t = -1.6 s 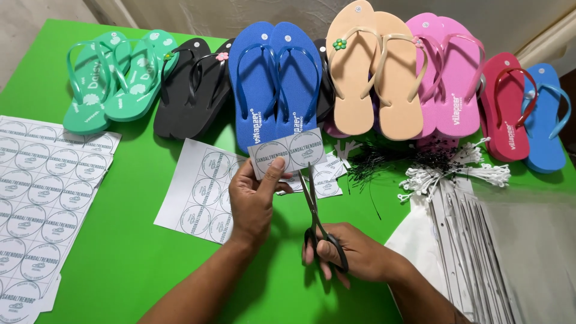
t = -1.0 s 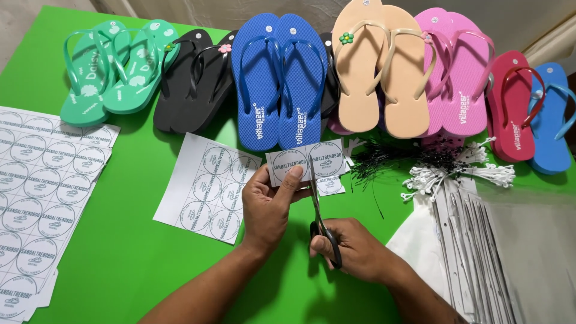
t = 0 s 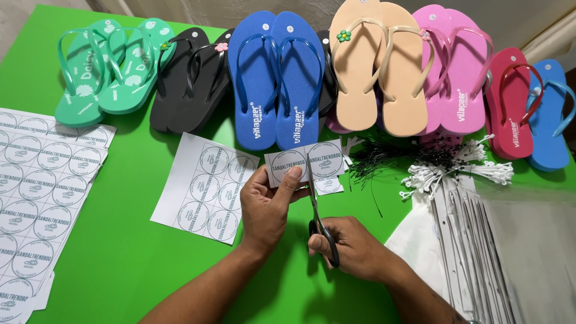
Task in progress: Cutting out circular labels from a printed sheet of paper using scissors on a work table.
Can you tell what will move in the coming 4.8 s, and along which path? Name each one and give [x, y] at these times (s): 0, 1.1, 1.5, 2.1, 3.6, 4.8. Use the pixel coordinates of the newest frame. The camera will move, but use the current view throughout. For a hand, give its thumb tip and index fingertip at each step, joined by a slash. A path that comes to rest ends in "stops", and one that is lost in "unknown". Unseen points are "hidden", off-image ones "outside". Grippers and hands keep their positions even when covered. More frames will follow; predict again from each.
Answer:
left hand: [298, 173]/[297, 172] [295, 170]/[296, 169] [294, 170]/[295, 169] [292, 170]/[295, 167] [289, 166]/[289, 168] [295, 170]/[294, 173]

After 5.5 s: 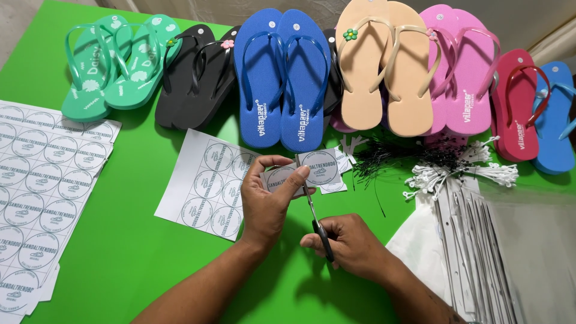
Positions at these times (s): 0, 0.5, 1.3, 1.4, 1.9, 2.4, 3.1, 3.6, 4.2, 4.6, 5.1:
black-handled scissors: [316, 218] [347, 189] [407, 186] [414, 186] [422, 184] [403, 187] [398, 189] [329, 209] [326, 212] stops
square paper label with round logo: [281, 180] [253, 164] [300, 190] [303, 193] [322, 220] [318, 245] stops
square paper label with round logo: [319, 167] [288, 144] [337, 184] [345, 178] [357, 172] [335, 182] [324, 183] [301, 166] [300, 166] stops
left hand: [306, 172]/[290, 169] [275, 148]/[259, 148] [325, 182]/[310, 175] [331, 189]/[316, 180] [337, 233]/[325, 224] [330, 192]/[323, 192] [332, 185]/[324, 190] [307, 170]/[291, 187] [306, 170]/[298, 181] [303, 169]/[303, 171] [303, 168]/[296, 177]
right hand: [300, 241]/[329, 252] [322, 210]/[326, 224] [352, 183]/[373, 174] [363, 177]/[384, 171] [371, 173]/[393, 171] [345, 187]/[365, 177] [345, 187]/[361, 181] [319, 229]/[319, 242] [317, 231]/[322, 246] [315, 234]/[324, 248] [312, 233]/[326, 248]

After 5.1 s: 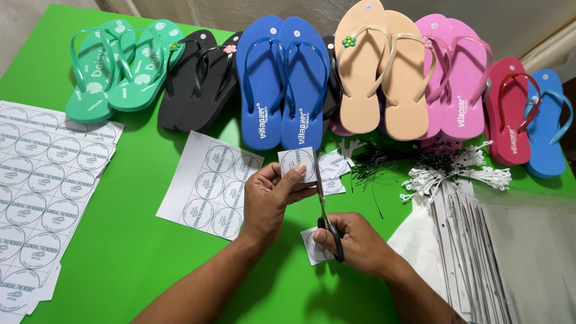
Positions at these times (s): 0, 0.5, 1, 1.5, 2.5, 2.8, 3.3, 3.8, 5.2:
black-handled scissors: [323, 212] [323, 211] [324, 211] [324, 211] [324, 211] [323, 211] [324, 211] [322, 211] [396, 193]
square paper label with round logo: [297, 166] [296, 166] [296, 165] [297, 165] [300, 167] [300, 167] [301, 166] [303, 167] [335, 184]
left hand: [303, 170]/[297, 178] [302, 169]/[297, 176] [302, 168]/[302, 170] [302, 169]/[302, 172] [306, 171]/[299, 179] [306, 171]/[298, 179] [306, 170]/[296, 181] [308, 172]/[306, 176] [304, 164]/[320, 175]
right hand: [311, 233]/[325, 248] [311, 233]/[327, 249] [310, 232]/[326, 249] [310, 233]/[325, 251] [312, 231]/[321, 250] [311, 230]/[321, 249] [311, 229]/[321, 250] [311, 228]/[319, 250] [345, 193]/[368, 181]

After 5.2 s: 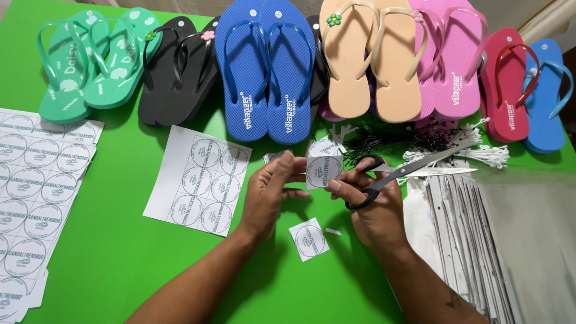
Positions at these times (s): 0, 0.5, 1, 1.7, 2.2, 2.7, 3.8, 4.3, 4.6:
black-handled scissors: [387, 178] [396, 171] [393, 170] [385, 169] [382, 168] [377, 166] [322, 159] [338, 150] [325, 154]
square paper label with round logo: [324, 172] [331, 180] [315, 174] [282, 165] [281, 159] hidden hidden hidden hidden
small sheet of six printed labels: [198, 180] [198, 180] [198, 180] [198, 180] [198, 180] [205, 185] [212, 183] stops
small stack of cut labels: [277, 160] [277, 160] [277, 160] [277, 160] [277, 160] [293, 169] [288, 186] [287, 185] [296, 185]
left hand: [289, 154]/[308, 164] [320, 200]/[317, 192] [308, 175]/[301, 180] [278, 168]/[272, 164] [279, 161]/[269, 154] [290, 176]/[283, 155] [297, 192]/[294, 182] [298, 189]/[297, 177] [300, 190]/[299, 165]
right hand: [335, 181]/[359, 167] [347, 169]/[366, 160] [346, 167]/[359, 161] [341, 167]/[356, 160] [337, 170]/[352, 162] [330, 172]/[347, 163] [309, 182]/[347, 160] [325, 165]/[362, 153] [308, 174]/[351, 156]

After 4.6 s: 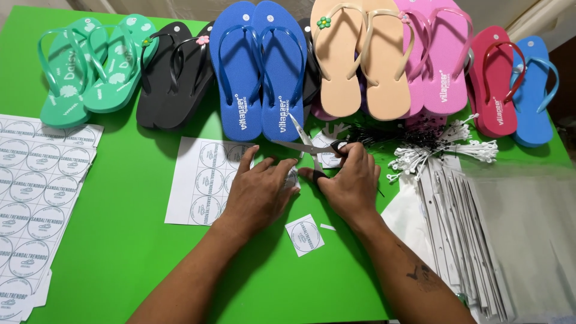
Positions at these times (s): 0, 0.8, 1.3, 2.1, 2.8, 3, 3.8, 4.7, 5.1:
black-handled scissors: [319, 152] [343, 140] [367, 152] [364, 171] [361, 169] [360, 169] [330, 175] [309, 199] [309, 200]
square paper label with round logo: [304, 235] [304, 233] [289, 182] [302, 183] [306, 174] [305, 176] [282, 159] [277, 156] [277, 156]
left hand: [295, 188]/[293, 163] [308, 250]/[310, 214] [312, 192]/[304, 167] [314, 185]/[301, 164] [312, 175]/[306, 167] [311, 173]/[308, 174] [292, 156]/[290, 160] [284, 157]/[289, 151] [284, 157]/[288, 151]
right hand: [302, 172]/[344, 153] [324, 151]/[360, 148] [334, 152]/[352, 148] [322, 178]/[345, 158] [322, 176]/[345, 165] [321, 176]/[344, 165] [317, 192]/[308, 196] [301, 223]/[308, 236] [301, 223]/[308, 237]

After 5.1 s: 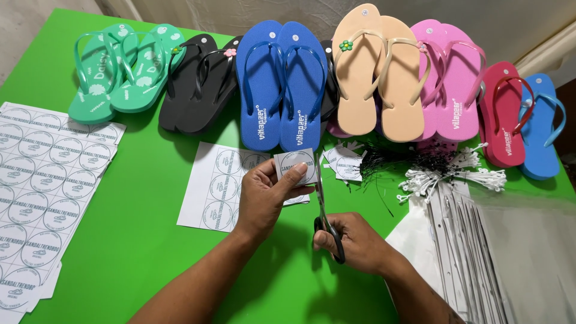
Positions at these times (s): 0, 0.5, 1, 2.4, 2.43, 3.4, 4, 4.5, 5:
black-handled scissors: [323, 213] [322, 213] [322, 213] [319, 214] [319, 214] [320, 215] [370, 184] [382, 200] [392, 197]
square paper label with round logo: [295, 168] [295, 167] [293, 167] [288, 170] [287, 170] [293, 174] [294, 174] [311, 187] [324, 195]
left hand: [303, 169]/[306, 164] [303, 168]/[306, 163] [301, 167]/[304, 161] [296, 163]/[299, 163] [296, 163]/[298, 163] [302, 168]/[303, 175] [306, 167]/[302, 172] [323, 182]/[319, 183] [331, 201]/[325, 197]
right hand: [315, 235]/[318, 251] [312, 233]/[319, 251] [310, 232]/[322, 250] [305, 236]/[322, 253] [305, 237]/[322, 253] [306, 235]/[324, 251] [364, 184]/[343, 213] [335, 197]/[353, 188] [347, 188]/[367, 182]

